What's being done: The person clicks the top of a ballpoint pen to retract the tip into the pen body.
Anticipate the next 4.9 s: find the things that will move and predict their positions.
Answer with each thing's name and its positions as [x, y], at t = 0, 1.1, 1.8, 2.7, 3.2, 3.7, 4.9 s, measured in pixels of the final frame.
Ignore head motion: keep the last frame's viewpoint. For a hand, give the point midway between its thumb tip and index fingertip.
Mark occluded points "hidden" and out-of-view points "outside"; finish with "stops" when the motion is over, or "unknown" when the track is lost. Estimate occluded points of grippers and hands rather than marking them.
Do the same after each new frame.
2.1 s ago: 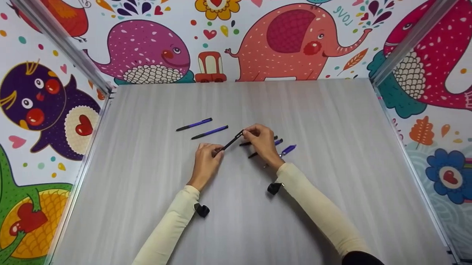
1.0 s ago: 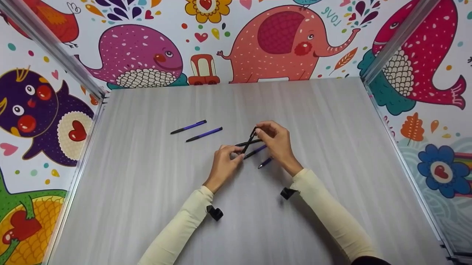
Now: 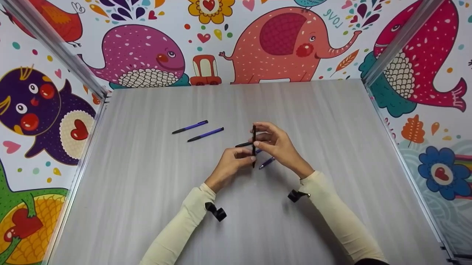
black ballpoint pen: [254, 146] [259, 148] [257, 150] [256, 153] [256, 158] [254, 164] [256, 171]
left hand: [255, 161] [261, 163] [259, 163] [249, 166] [249, 168] [246, 169] [247, 175]
right hand: [254, 137] [258, 140] [257, 141] [269, 146] [272, 154] [273, 165] [273, 176]

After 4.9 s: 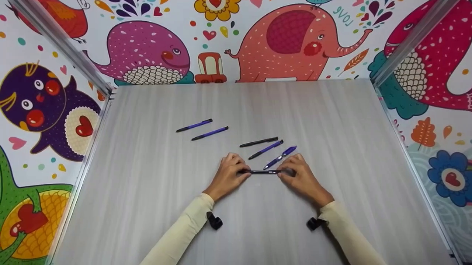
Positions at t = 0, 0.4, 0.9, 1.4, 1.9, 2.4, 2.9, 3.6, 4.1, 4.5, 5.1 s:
blue pen with black grip: [210, 133] [210, 133] [210, 133] [210, 133] [210, 133] [210, 133] [211, 133] [218, 134] [229, 136] [239, 139] [252, 148]
left hand: [250, 176] [250, 176] [249, 173] [237, 155] [217, 144] [205, 139] [204, 140] [209, 142] [219, 145] [230, 147] [242, 156]
right hand: [277, 177] [278, 177] [277, 171] [262, 150] [244, 140] [235, 132] [227, 130] [231, 133] [242, 133] [253, 135] [267, 145]

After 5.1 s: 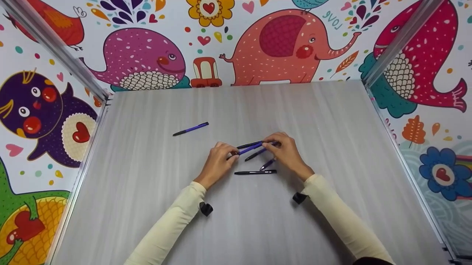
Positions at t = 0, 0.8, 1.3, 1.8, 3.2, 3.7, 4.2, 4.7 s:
blue pen with black grip: [249, 149] [260, 157] [262, 159] [263, 159] [264, 161] [263, 162] [260, 153] [255, 149]
left hand: [239, 158] [251, 166] [258, 170] [263, 172] [265, 173] [264, 174] [257, 166] [247, 159]
right hand: [262, 146] [274, 153] [272, 147] [266, 143] [260, 148] [260, 150] [268, 139] [273, 141]

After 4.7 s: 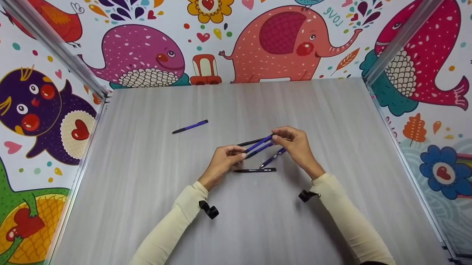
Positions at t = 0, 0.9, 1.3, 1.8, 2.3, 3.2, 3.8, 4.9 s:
blue pen with black grip: [254, 146] [249, 138] stops
left hand: [246, 157] [237, 144] [236, 143] [237, 142] [236, 143] [203, 139] [187, 138] [190, 139]
right hand: [272, 139] [268, 139] [266, 138] [266, 137] [265, 137] [235, 133] [216, 131] [211, 125]

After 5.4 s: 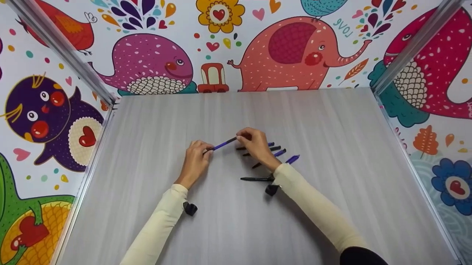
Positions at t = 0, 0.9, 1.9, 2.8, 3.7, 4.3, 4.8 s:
blue pen with black grip: [221, 145] [255, 158] [267, 162] [270, 169] [271, 171] [263, 164] [250, 166]
left hand: [213, 153] [247, 166] [264, 175] [272, 182] [273, 182] [260, 176] [244, 175]
right hand: [237, 139] [272, 153] [272, 154] [268, 158] [270, 158] [272, 151] [265, 160]

